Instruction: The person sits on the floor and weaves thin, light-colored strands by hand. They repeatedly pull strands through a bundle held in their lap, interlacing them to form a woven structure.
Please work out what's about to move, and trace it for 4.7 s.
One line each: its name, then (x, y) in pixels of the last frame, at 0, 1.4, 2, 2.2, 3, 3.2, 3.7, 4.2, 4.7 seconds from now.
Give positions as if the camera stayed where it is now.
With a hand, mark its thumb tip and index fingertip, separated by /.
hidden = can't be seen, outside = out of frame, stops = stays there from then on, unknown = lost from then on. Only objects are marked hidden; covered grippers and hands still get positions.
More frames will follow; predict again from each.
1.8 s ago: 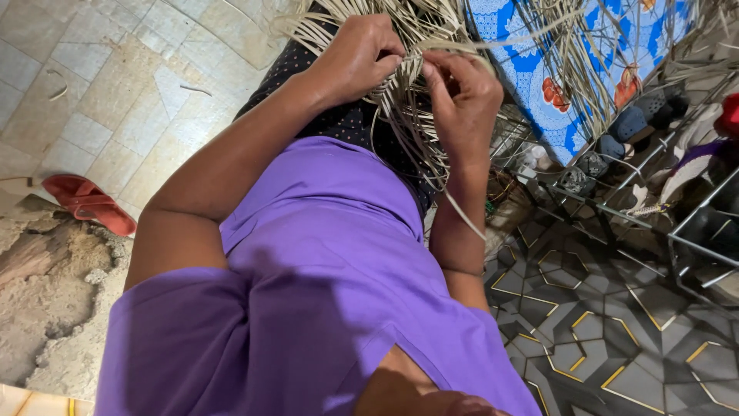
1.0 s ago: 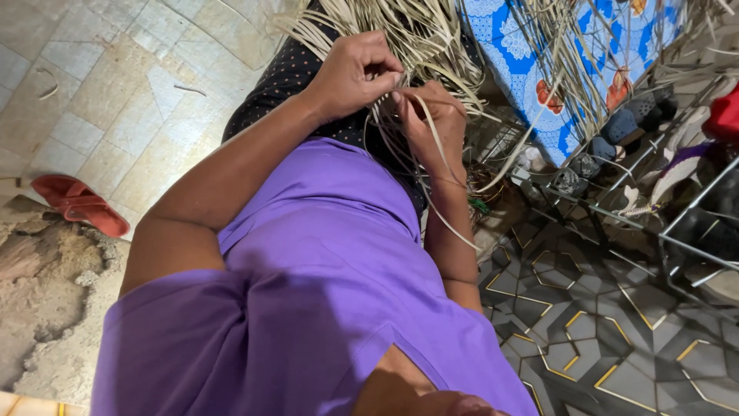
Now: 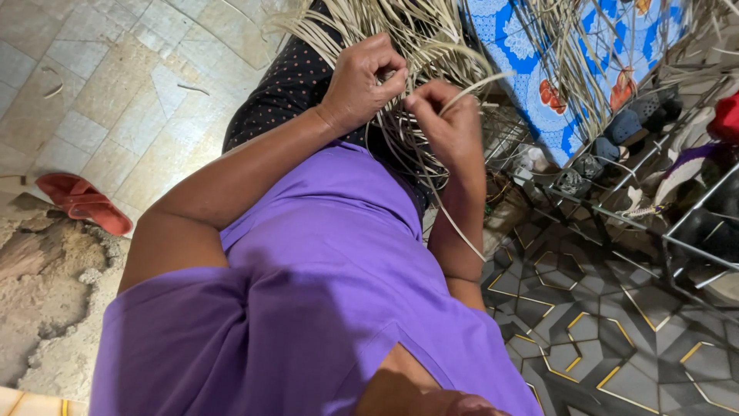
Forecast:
partly woven bundle of pale strands: (413, 67) (416, 73) (410, 61) (410, 62) (413, 65) (416, 70) (407, 68) (417, 56) (412, 24)
left hand: (400, 68)/(400, 80) (406, 62)/(401, 76) (408, 66)/(401, 80) (417, 62)/(404, 76) (403, 64)/(408, 62) (409, 57)/(410, 61) (400, 55)/(401, 67) (417, 54)/(411, 65) (411, 37)/(410, 38)
right hand: (409, 93)/(412, 109) (470, 83)/(472, 114) (428, 54)/(425, 73) (426, 43)/(427, 60) (427, 39)/(428, 50) (421, 53)/(419, 54) (410, 19)/(420, 29) (422, 102)/(426, 96) (574, 206)/(583, 210)

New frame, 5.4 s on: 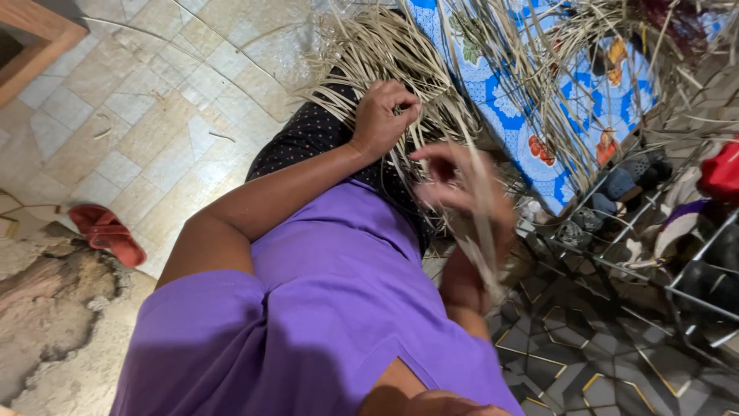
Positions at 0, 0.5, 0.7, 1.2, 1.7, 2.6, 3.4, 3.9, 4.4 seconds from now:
partly woven bundle of pale strands: (418, 98) (420, 101) (422, 109) (426, 109) (437, 114) (412, 118) stops
left hand: (417, 100)/(417, 105) (421, 103)/(414, 114) (421, 107)/(419, 111) (423, 110)/(422, 116) (396, 112)/(387, 120) (370, 108)/(382, 140) (410, 113)/(412, 114) (414, 109)/(411, 115) (399, 109)/(398, 123)
right hand: (428, 183)/(436, 166) (445, 152)/(439, 152) (431, 132)/(430, 131) (432, 126)/(434, 124) (347, 126)/(340, 125) (430, 119)/(438, 150) (414, 126)/(420, 152) (418, 125)/(423, 152) (426, 115)/(425, 106)

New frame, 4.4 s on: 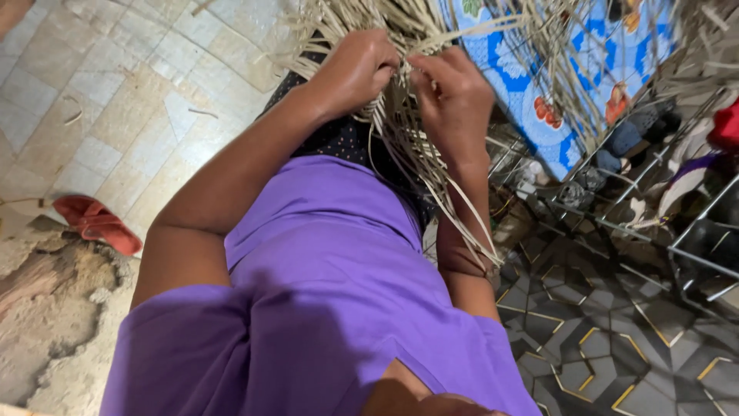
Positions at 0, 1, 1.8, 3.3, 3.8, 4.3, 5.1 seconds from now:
partly woven bundle of pale strands: (402, 67) (414, 56) (418, 52) (417, 54) (419, 54) (416, 53) (419, 63)
left hand: (384, 63)/(384, 80) (398, 72)/(401, 70) (402, 69)/(406, 74) (403, 68)/(406, 74) (402, 66)/(406, 67) (403, 66)/(402, 68) (405, 71)/(410, 79)
right hand: (414, 68)/(413, 58) (420, 120)/(424, 103) (591, 240)/(592, 230) (618, 287)/(640, 237) (643, 282)/(677, 228) (636, 195)/(639, 160) (675, 248)/(645, 269)

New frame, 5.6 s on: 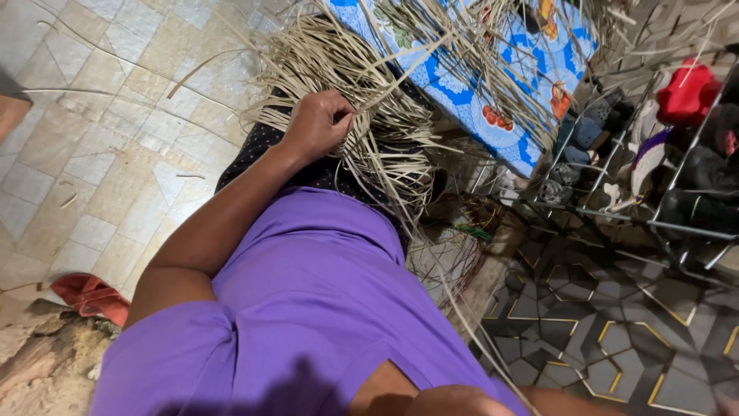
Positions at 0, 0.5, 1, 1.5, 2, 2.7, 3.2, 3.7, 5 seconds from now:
partly woven bundle of pale strands: (361, 104) (363, 102) (363, 107) (352, 97) (359, 102) (354, 100) stops

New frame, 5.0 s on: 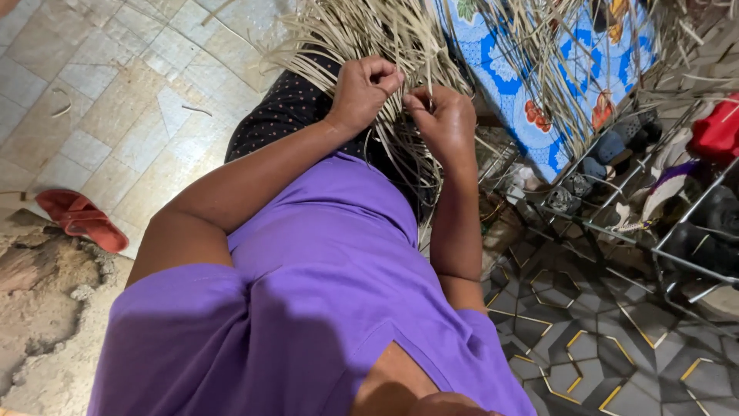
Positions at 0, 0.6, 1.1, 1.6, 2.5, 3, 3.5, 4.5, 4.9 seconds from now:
left hand: (401, 75)/(396, 88) (406, 71)/(400, 89) (397, 79)/(401, 79) (393, 72)/(393, 81) (400, 63)/(402, 71) (402, 61)/(398, 73) (398, 66)/(402, 69) (400, 68)/(402, 77) (265, 34)/(302, 77)
right hand: (412, 95)/(408, 99) (422, 38)/(426, 53) (412, 51)/(411, 56) (405, 40)/(414, 53) (631, 195)/(622, 180) (660, 150)/(734, 172) (409, 86)/(413, 78) (368, 211)/(347, 200) (414, 77)/(429, 111)

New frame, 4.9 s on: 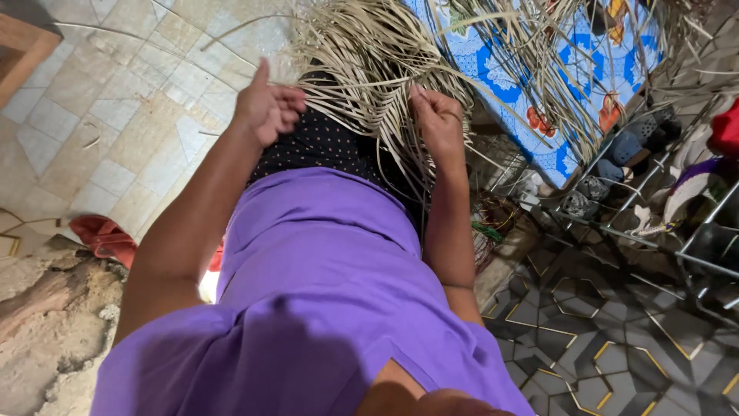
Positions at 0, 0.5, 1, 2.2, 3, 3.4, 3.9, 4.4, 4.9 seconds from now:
partly woven bundle of pale strands: (393, 83) (410, 84) (402, 84) (401, 88) (400, 80) (390, 70) (386, 71) (386, 77) (404, 86)
left hand: (270, 58)/(306, 96) (405, 82)/(400, 87) (393, 86)/(396, 95) (396, 100)/(396, 107) (395, 91)/(398, 100) (402, 93)/(400, 95) (399, 93)/(399, 95) (400, 98)/(401, 97) (399, 91)/(399, 99)
right hand: (412, 89)/(429, 121) (403, 99)/(420, 128) (401, 103)/(396, 99) (400, 121)/(397, 120) (410, 110)/(409, 109) (409, 107)/(410, 111) (404, 106)/(402, 113) (410, 92)/(409, 105) (427, 86)/(423, 77)

